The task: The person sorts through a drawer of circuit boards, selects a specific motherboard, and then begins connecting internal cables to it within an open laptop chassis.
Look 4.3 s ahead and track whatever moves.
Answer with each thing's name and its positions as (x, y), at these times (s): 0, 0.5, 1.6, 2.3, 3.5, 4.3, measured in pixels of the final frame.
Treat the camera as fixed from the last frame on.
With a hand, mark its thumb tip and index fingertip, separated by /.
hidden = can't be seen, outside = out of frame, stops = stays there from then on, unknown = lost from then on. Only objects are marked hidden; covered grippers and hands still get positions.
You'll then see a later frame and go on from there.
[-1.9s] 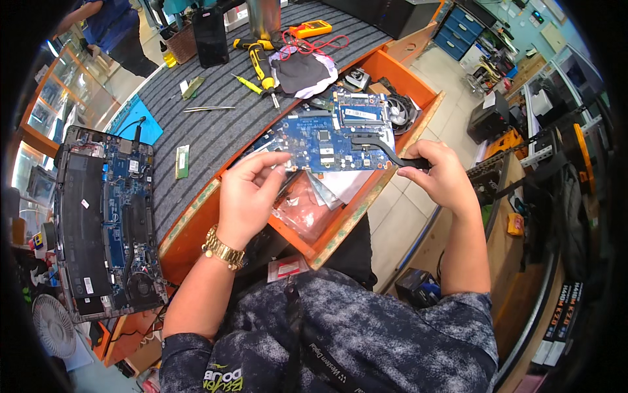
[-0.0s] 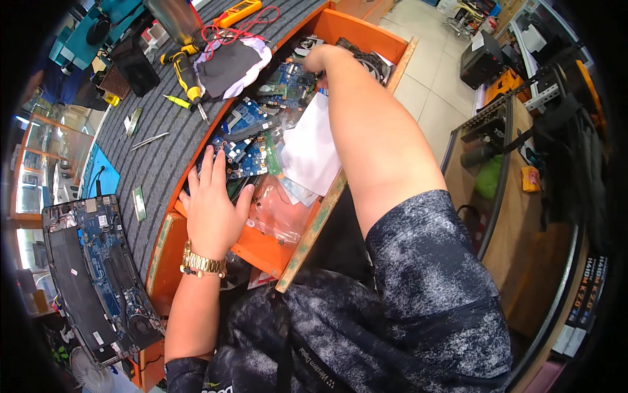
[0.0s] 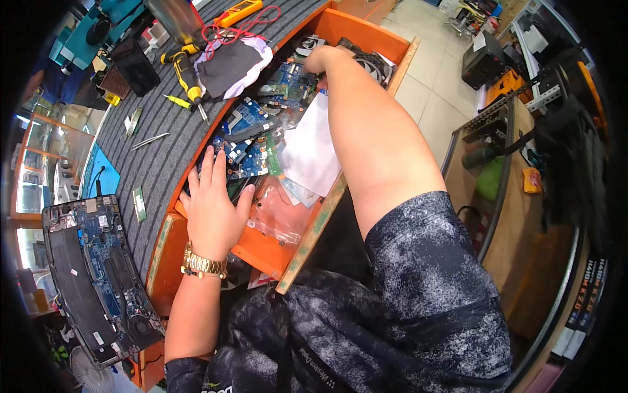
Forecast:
blue circuit board with green chip: (292, 81) (293, 70) (286, 58) (286, 59) (283, 58) (293, 65)
right hand: (308, 69)/(315, 70) (304, 54)/(310, 59) (301, 30)/(298, 36) (303, 36)/(302, 42) (311, 21)/(305, 19) (321, 35)/(316, 39)

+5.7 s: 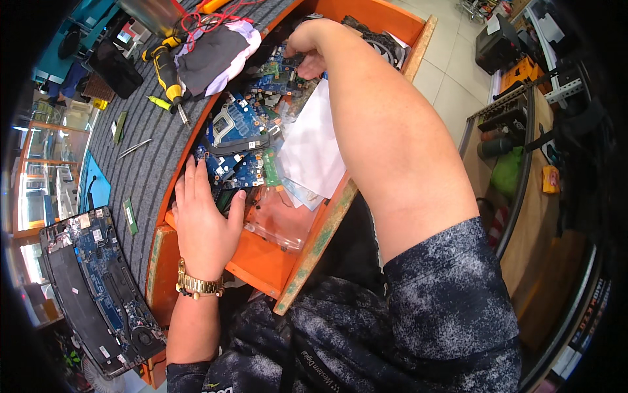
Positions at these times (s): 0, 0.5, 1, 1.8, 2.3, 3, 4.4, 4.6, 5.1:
blue circuit board with green chip: (275, 71) (301, 61) (293, 68) (292, 52) (286, 41) (285, 50) (279, 43) (285, 38) (287, 33)
right hand: (287, 58)/(304, 60) (319, 52)/(321, 59) (320, 50)/(319, 55) (305, 38)/(304, 50) (307, 13)/(299, 22) (304, 9)/(295, 12) (313, 5)/(304, 5) (310, 8)/(300, 9) (313, 2)/(304, 5)

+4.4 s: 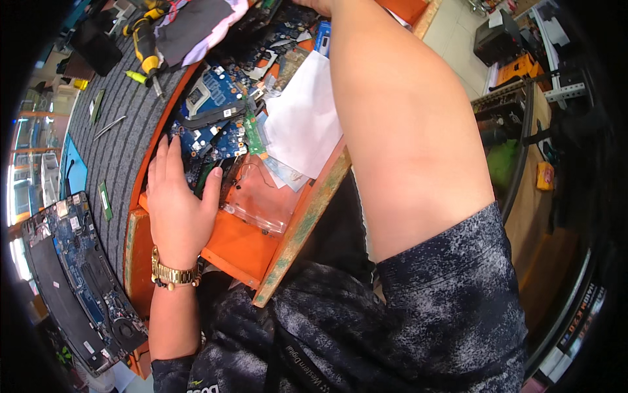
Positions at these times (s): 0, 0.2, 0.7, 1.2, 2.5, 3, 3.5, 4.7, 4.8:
blue motherboard with black heat pipe: (212, 103) (212, 103) (212, 103) (212, 103) (212, 103) (212, 103) (212, 103) (212, 111) (205, 116)
blue circuit board with green chip: (267, 15) (274, 10) (276, 5) hidden (274, 38) (272, 37) (280, 20) hidden hidden
left hand: (209, 171)/(175, 138) (210, 172)/(173, 140) (210, 174)/(173, 140) (207, 172)/(173, 138) (212, 174)/(173, 141) (213, 174)/(173, 141) (214, 173)/(174, 143) (215, 172)/(191, 153) (214, 172)/(190, 156)
right hand: outside outside outside outside (282, 43)/(308, 48) (277, 33)/(299, 37) (289, 10)/(291, 17) (249, 106)/(275, 83) (255, 128)/(265, 99)

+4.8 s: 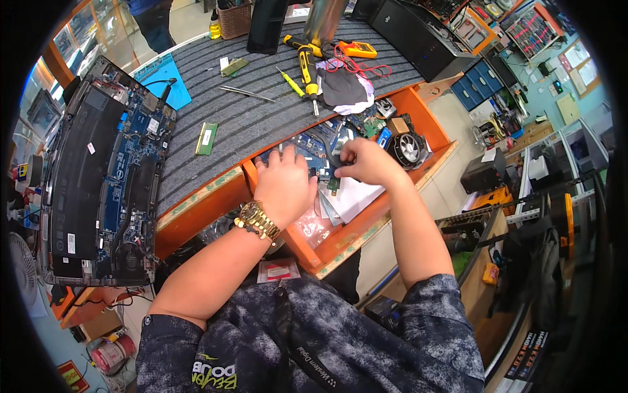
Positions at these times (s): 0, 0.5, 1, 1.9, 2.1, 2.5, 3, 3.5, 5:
blue motherboard with black heat pipe: (322, 145) (346, 136) (382, 128) (396, 121) (398, 123) (385, 116) (374, 114) (376, 109) hidden
right hand: (341, 172)/(352, 159) (396, 173)/(393, 161) (431, 162)/(427, 153) (441, 157)/(437, 149) (444, 157)/(440, 150) (425, 144)/(420, 136) (407, 133)/(404, 124) (404, 110)/(402, 99) (392, 108)/(391, 107)

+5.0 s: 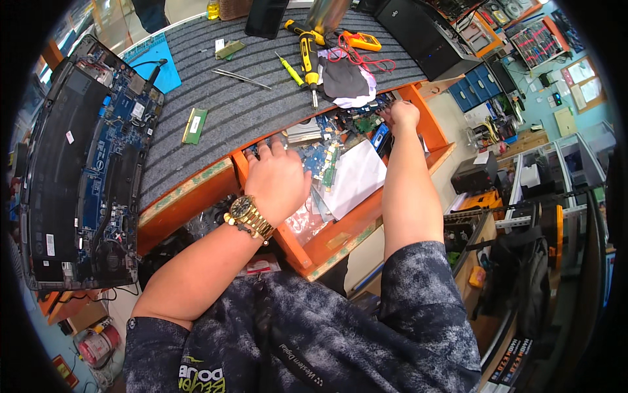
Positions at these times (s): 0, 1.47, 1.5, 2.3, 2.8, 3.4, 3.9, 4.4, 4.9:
blue motherboard with cooling fan: (306, 142) (375, 134) (374, 133) (377, 131) (386, 129) (503, 175) (491, 155) (406, 129) (371, 100)
left hand: (306, 174)/(285, 157) (306, 175)/(286, 176) stops
right hand: (391, 103)/(389, 102) (419, 125)/(413, 126) (419, 125)/(413, 126) (423, 126)/(415, 125) (435, 124)/(430, 126) (463, 157)/(456, 162) (468, 150)/(460, 153) (440, 121)/(437, 130) (424, 101)/(413, 104)

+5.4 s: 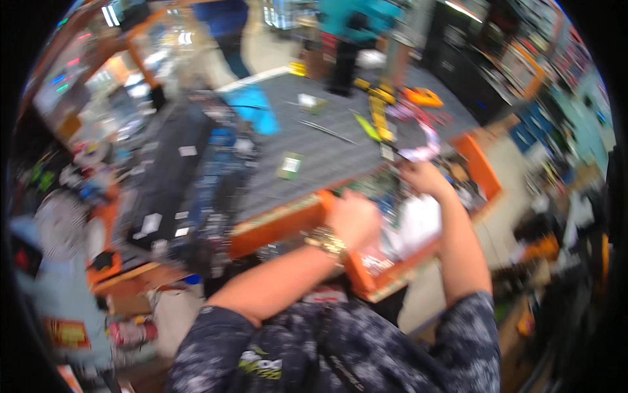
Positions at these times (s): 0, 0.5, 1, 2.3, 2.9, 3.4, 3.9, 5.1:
green motherboard: (375, 187) (372, 191) (401, 187) (528, 191) (485, 183) (456, 153) (432, 161) hidden
blue motherboard with copper heat pipe: (402, 200) (402, 200) (402, 200) (402, 200) (402, 200) (402, 200) (405, 191) (454, 222)
left hand: (375, 223)/(364, 219) (379, 217)/(368, 211) (383, 218)/(373, 212) (374, 222)/(364, 207) (375, 221)/(363, 209) (373, 221)/(363, 208) (358, 210)/(360, 201) (389, 277)/(395, 253)
right hand: (404, 173)/(404, 176) (394, 167)/(395, 172) (434, 168)/(430, 169) (496, 208)/(487, 211) (507, 201)/(500, 203) (459, 161)/(453, 158) (440, 157)/(434, 157) (463, 240)/(465, 246)

